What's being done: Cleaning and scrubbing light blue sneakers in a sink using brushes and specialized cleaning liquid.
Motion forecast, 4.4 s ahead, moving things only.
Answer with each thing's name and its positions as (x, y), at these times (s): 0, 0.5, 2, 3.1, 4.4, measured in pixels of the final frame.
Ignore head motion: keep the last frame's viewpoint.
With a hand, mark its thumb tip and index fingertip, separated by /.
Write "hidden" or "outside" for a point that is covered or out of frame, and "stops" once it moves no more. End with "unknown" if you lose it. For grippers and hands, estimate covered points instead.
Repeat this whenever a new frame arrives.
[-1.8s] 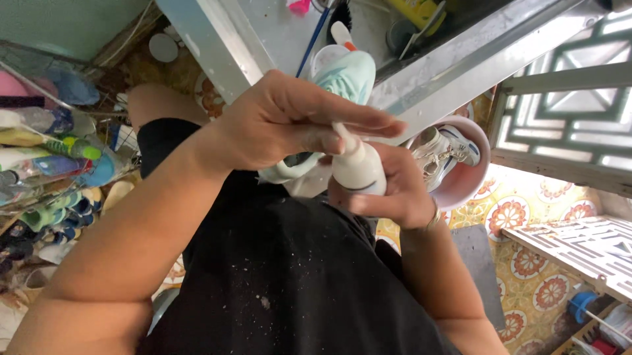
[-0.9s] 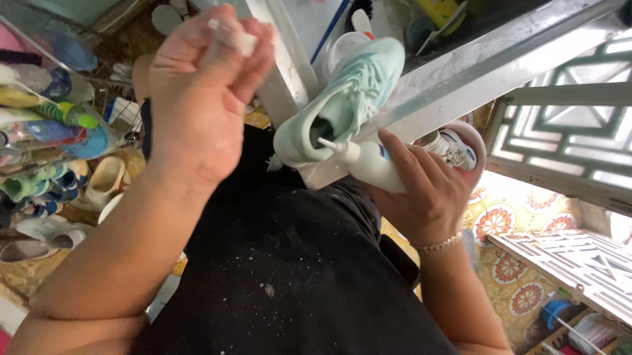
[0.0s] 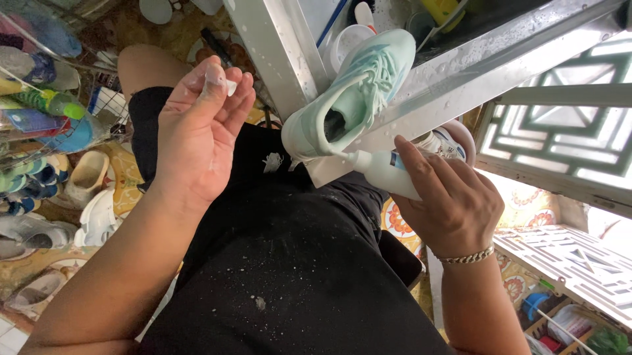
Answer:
light blue sneaker: (351, 97) (351, 97) (351, 97) (351, 97) (317, 78)
white squeeze bottle of cleaner: (390, 174) (404, 121) (448, 84) (379, 180) (401, 12)
small white nozzle cap: (226, 86) (237, 96) (242, 93) (344, 124) hidden
left hand: (216, 76)/(217, 67) (231, 87)/(230, 74) (238, 86)/(237, 73) (373, 123)/(388, 119) (298, 115)/(278, 60)
right hand: (391, 175)/(401, 139) (394, 127)/(421, 83) (424, 102)/(467, 60) (392, 205)/(350, 166) (346, 2)/outside

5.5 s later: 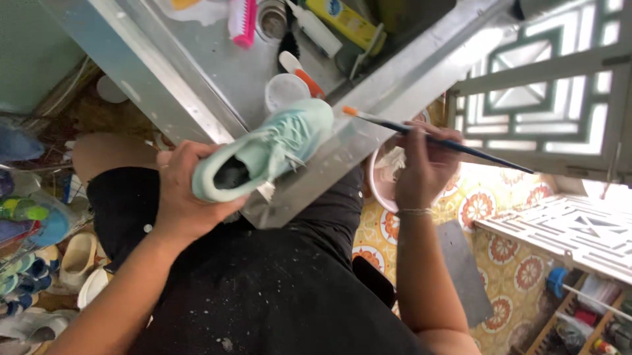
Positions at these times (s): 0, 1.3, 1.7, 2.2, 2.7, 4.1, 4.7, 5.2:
light blue sneaker: (265, 151) (263, 151) (260, 146) (251, 141) (249, 131) (264, 136) (260, 149) (213, 152)
blue-handled paintbrush: (434, 141) (432, 146) (423, 142) (397, 145) (377, 160) (359, 149) (407, 125) (294, 64)
left hand: (246, 194)/(220, 158) (246, 198)/(221, 161) (249, 194)/(218, 159) (248, 188)/(221, 149) (253, 180)/(219, 146) (254, 186)/(220, 157) (249, 188)/(217, 165) (211, 198)/(170, 181)
right hand: (420, 129)/(433, 132) (385, 125)/(406, 129) (397, 128)/(416, 132) (372, 130)/(385, 139) (355, 146)/(374, 155) (317, 137)/(338, 140) (383, 103)/(393, 113) (279, 79)/(289, 78)

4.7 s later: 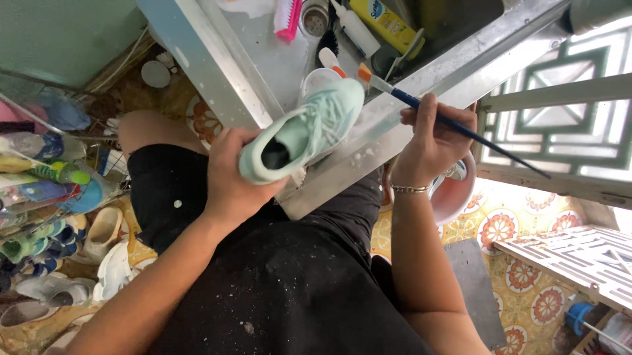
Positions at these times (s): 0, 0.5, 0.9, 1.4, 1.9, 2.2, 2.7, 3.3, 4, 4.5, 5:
light blue sneaker: (302, 131) (257, 130) (273, 135) (287, 150) (283, 150) (279, 146) (268, 143) (286, 151) (330, 150) (324, 147) (324, 147)
white squeeze bottle of cleaner: (359, 33) (359, 33) (359, 33) (359, 33) (359, 33) (359, 33) (358, 30) (378, 3) (614, 146) (593, 158) (587, 156)
small white nozzle cap: (338, 7) (338, 7) (338, 7) hidden hidden hidden (343, 9) outside outside outside outside
blue-handled paintbrush: (451, 123) (336, 58) (421, 74) (439, 128) (443, 131) (450, 93) (412, 61) (403, 20) outside outside outside
left hand: (288, 167)/(263, 140) (250, 173)/(214, 151) (254, 176)/(225, 147) (271, 184)/(244, 153) (268, 180)/(242, 154) (264, 179)/(239, 145) (244, 165)/(227, 122) (265, 172)/(257, 128) (309, 190)/(312, 132) (308, 191)/(307, 100) (325, 98)/(327, 81)
right hand: (431, 98)/(440, 109) (322, 70)/(331, 70) (417, 63)/(419, 69) (414, 110)/(431, 117) (408, 109)/(424, 117) (412, 61)/(425, 65) (366, 45)/(371, 35) (373, 27)/(382, 3) outside/(594, 106) outside/(578, 115) outside/(572, 115)

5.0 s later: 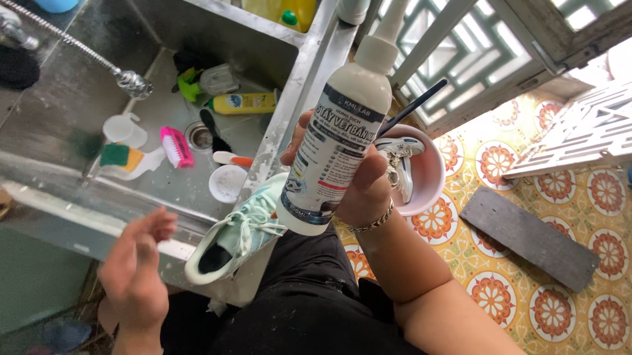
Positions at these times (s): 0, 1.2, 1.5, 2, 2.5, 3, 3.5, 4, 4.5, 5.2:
white squeeze bottle of cleaner: (336, 143) (250, 171) (241, 178) (232, 180) (233, 167) (226, 169) (226, 172) (223, 173) (217, 172) (217, 165)
small white nozzle cap: (393, 16) (191, 40) (181, 45) (156, 53) (155, 39) (149, 41) (146, 45) (137, 50) (134, 49) (139, 43)
blue-handled paintbrush: (397, 118) (301, 121) (293, 123) (281, 130) (280, 118) (271, 119) (267, 116) (265, 117) stops
left hand: (144, 237)/(160, 212) (137, 46)/(222, 42) (127, 54)/(191, 30) (117, 57)/(168, 54) (116, 39)/(163, 19) (111, 48)/(194, 38) (109, 45)/(167, 32) (98, 46)/(148, 25) (98, 49)/(147, 29) (93, 35)/(156, 26)
right hand: (389, 163)/(305, 122) (314, 171)/(228, 150) (299, 176)/(222, 154) (285, 179)/(210, 158) (289, 159)/(213, 148) (283, 159)/(205, 153) (282, 168)/(201, 160) (277, 168)/(197, 157) (270, 167)/(195, 148) (271, 153)/(195, 151)

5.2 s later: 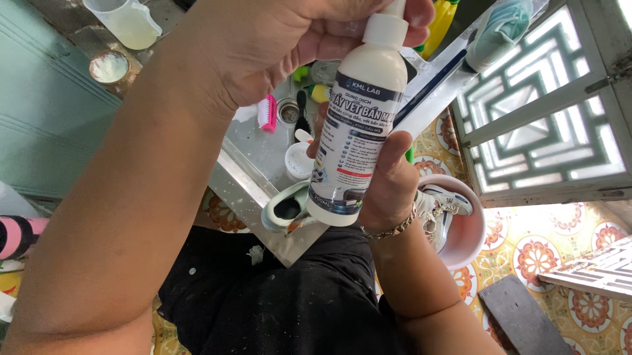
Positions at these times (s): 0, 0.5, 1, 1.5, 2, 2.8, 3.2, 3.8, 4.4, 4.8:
white squeeze bottle of cleaner: (357, 128) (350, 133) (338, 133) (334, 129) (344, 116) (330, 123) (415, 127) (410, 207) (406, 204) (408, 201)
small white nozzle cap: (395, 7) (380, 9) (362, 15) (356, 17) (365, 7) (323, 7) (280, 139) (252, 223) (251, 220) (252, 217)
blue-handled paintbrush: (413, 104) (407, 101) (392, 104) (388, 102) (394, 89) (387, 119) (456, 162) (441, 226) (438, 224) (433, 218)
left hand: outside (349, 4)/(392, 3) outside/(373, 4) outside/(366, 5) (348, 1)/outside (334, 21)/(341, 7) (278, 89)/(262, 70) (254, 226)/(247, 211) (255, 223)/(247, 208) (255, 220)/(248, 206)
right hand: (412, 136)/(332, 112) (402, 139)/(327, 115) (382, 144)/(320, 117) (372, 139)/(318, 113) (386, 118)/(327, 105) (344, 140)/(327, 104) (391, 152)/(423, 122) (403, 219)/(419, 197) stops

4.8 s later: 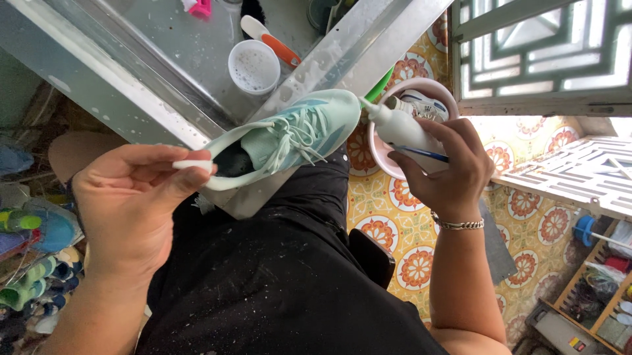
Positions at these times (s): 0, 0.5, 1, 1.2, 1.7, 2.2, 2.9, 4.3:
white squeeze bottle of cleaner: (405, 133) (386, 141) (383, 126) (427, 117) (330, 31) (201, 33) (211, 42) (203, 1)
small white nozzle cap: (193, 166) (298, 96) (333, 81) (301, 45) outside (182, 4) (203, 20) outside
blue-handled paintbrush: (434, 156) (421, 175) (445, 155) (529, 111) (414, 40) (488, 149) (464, 171) (359, 180)
left hand: (198, 170)/(184, 149) (303, 107)/(294, 75) (335, 94)/(349, 45) (412, 55)/(368, 35) (371, 103)/outside (229, 51)/(200, 9) (218, 58)/(207, 27) (207, 40)/(204, 21)
right hand: (395, 152)/(420, 125) (358, 158)/(396, 114) (380, 173)/(388, 107) (484, 135)/(420, 93) (364, 73)/(342, 7) (534, 144)/(484, 145) (447, 150)/(462, 163) (321, 194)/(322, 162)

